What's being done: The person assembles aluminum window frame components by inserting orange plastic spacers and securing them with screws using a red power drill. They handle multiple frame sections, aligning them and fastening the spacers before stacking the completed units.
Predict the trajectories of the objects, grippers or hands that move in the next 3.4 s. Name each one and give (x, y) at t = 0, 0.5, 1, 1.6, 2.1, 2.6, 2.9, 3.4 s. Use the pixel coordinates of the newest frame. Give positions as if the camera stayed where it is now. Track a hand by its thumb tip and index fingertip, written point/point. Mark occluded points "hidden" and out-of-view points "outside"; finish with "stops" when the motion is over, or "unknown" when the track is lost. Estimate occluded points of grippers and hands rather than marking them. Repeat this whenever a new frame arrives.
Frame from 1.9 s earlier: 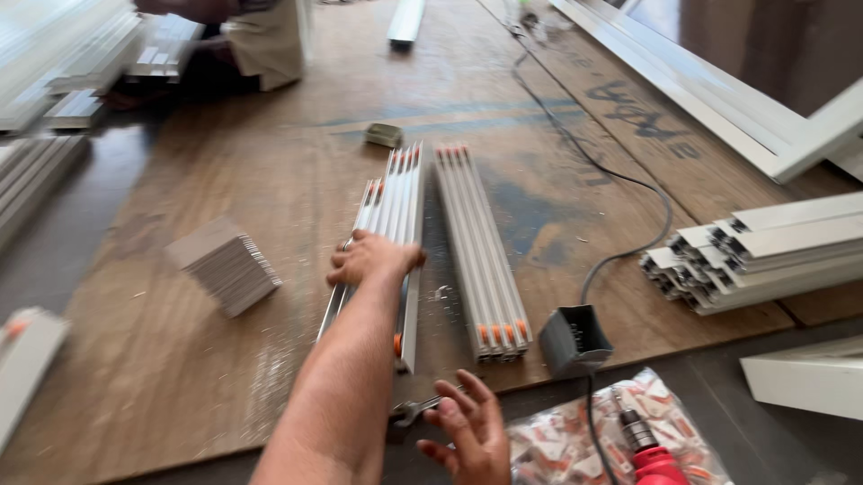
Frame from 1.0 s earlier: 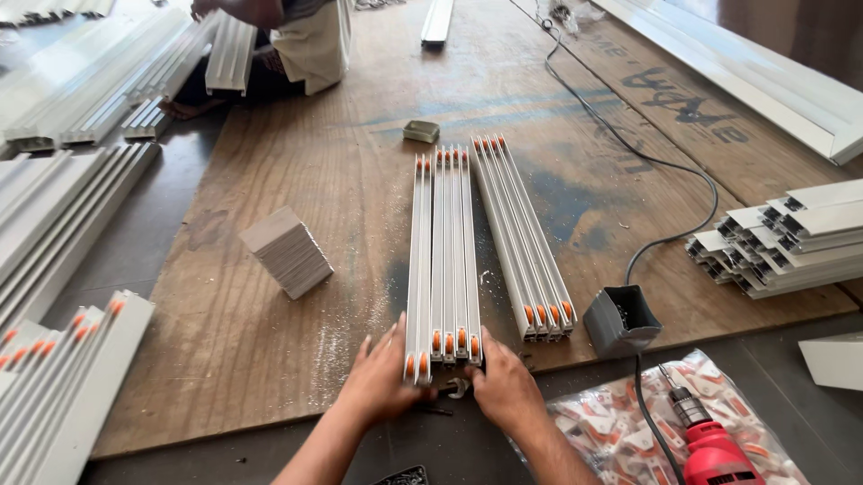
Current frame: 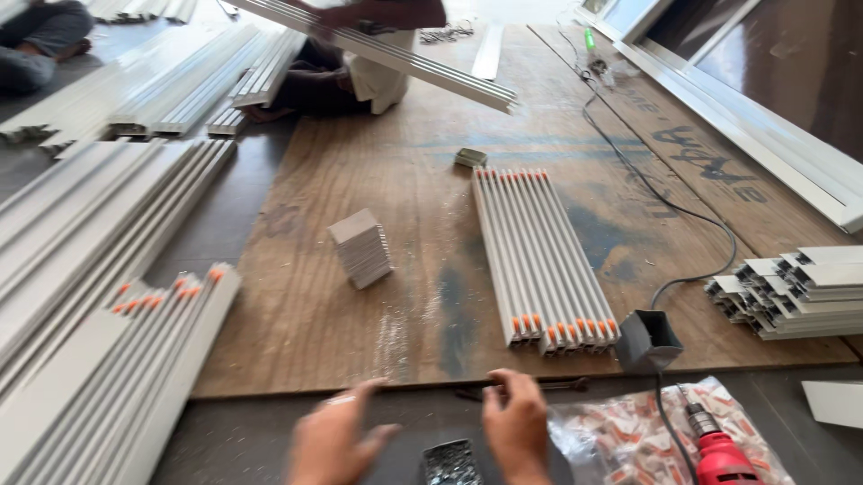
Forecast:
large bundle of aluminum profiles with orange rollers: (121, 384) (146, 421) (118, 438) (140, 431) (172, 414) (185, 405) (154, 445) (142, 468)
left hand: (392, 432)/(376, 376) outside/(57, 473) outside outside outside outside outside outside
right hand: (490, 387)/(496, 372) outside/(270, 464) outside/(204, 484) outside outside/(211, 472) outside/(234, 466) outside/(222, 462) outside/(204, 459)

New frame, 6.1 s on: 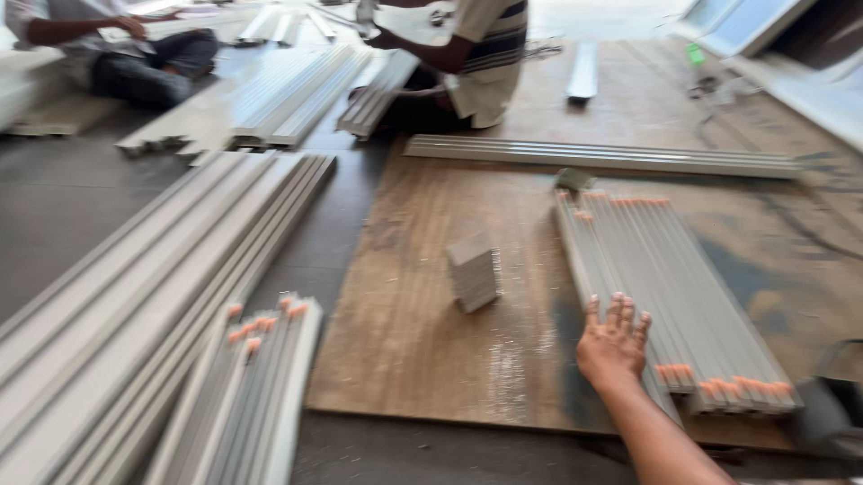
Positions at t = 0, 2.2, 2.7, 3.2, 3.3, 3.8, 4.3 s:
large bundle of aluminum profiles with orange rollers: (604, 299) (586, 294) (588, 316) stops
aluminum profile with orange rollers: hidden (207, 392) (252, 392) (497, 308) (536, 298) (556, 305) (553, 314)
bundle of four aluminum profiles with orange rollers: hidden (184, 435) (184, 435) (184, 435) (184, 435) (226, 434) (213, 462)
left hand: outside/(261, 443) outside/(234, 456) outside/(213, 466) (364, 425)/(354, 386) (268, 434)/(248, 413) outside outside
right hand: (590, 328)/(595, 291) (570, 301)/(586, 289) outside (500, 378)/(533, 326) (539, 346)/(571, 309) (547, 350)/(567, 324) outside

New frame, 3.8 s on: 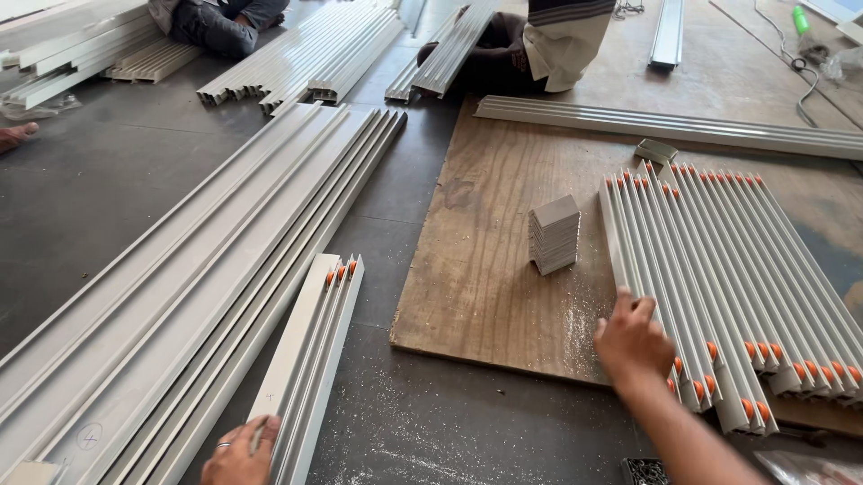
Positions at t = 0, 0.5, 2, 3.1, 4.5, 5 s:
bundle of four aluminum profiles with orange rollers: (305, 370) (311, 389) (342, 378) (411, 290) (612, 292) (633, 270)
left hand: (277, 422)/(258, 424) (286, 445)/(269, 435) (305, 417)/(299, 415) (386, 400)/(321, 344) (613, 322)/(557, 284) (609, 325)/(564, 282)
right hand: (606, 326)/(629, 302) (312, 474)/(358, 434) (356, 468)/(404, 411) (446, 441)/(458, 401) (567, 413)/(560, 400) (579, 394)/(591, 365)

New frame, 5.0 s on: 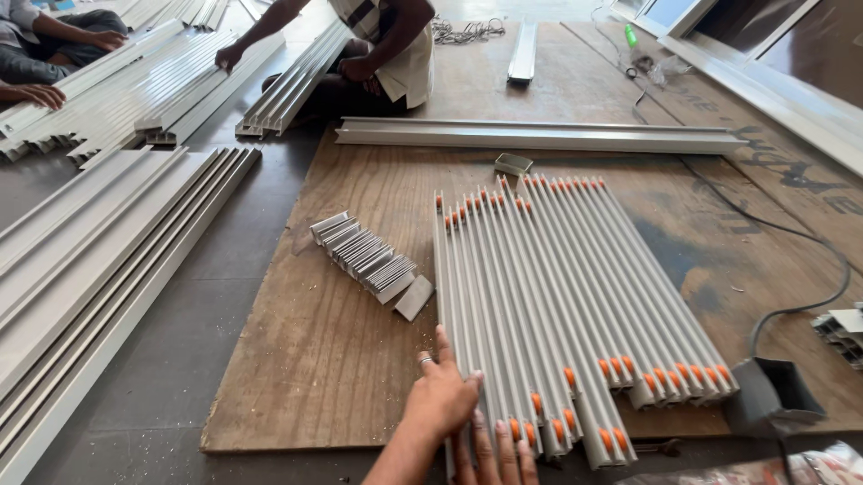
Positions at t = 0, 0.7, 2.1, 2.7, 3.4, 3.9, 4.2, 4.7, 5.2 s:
bundle of four aluminum profiles with orange rollers: (462, 317) (445, 305) hidden hidden (466, 301) stops
left hand: (477, 368)/(428, 323) (385, 444)/(368, 411) outside unknown
right hand: (453, 457)/(463, 418) (435, 436)/(456, 376) outside/(336, 437) outside outside outside outside outside outside

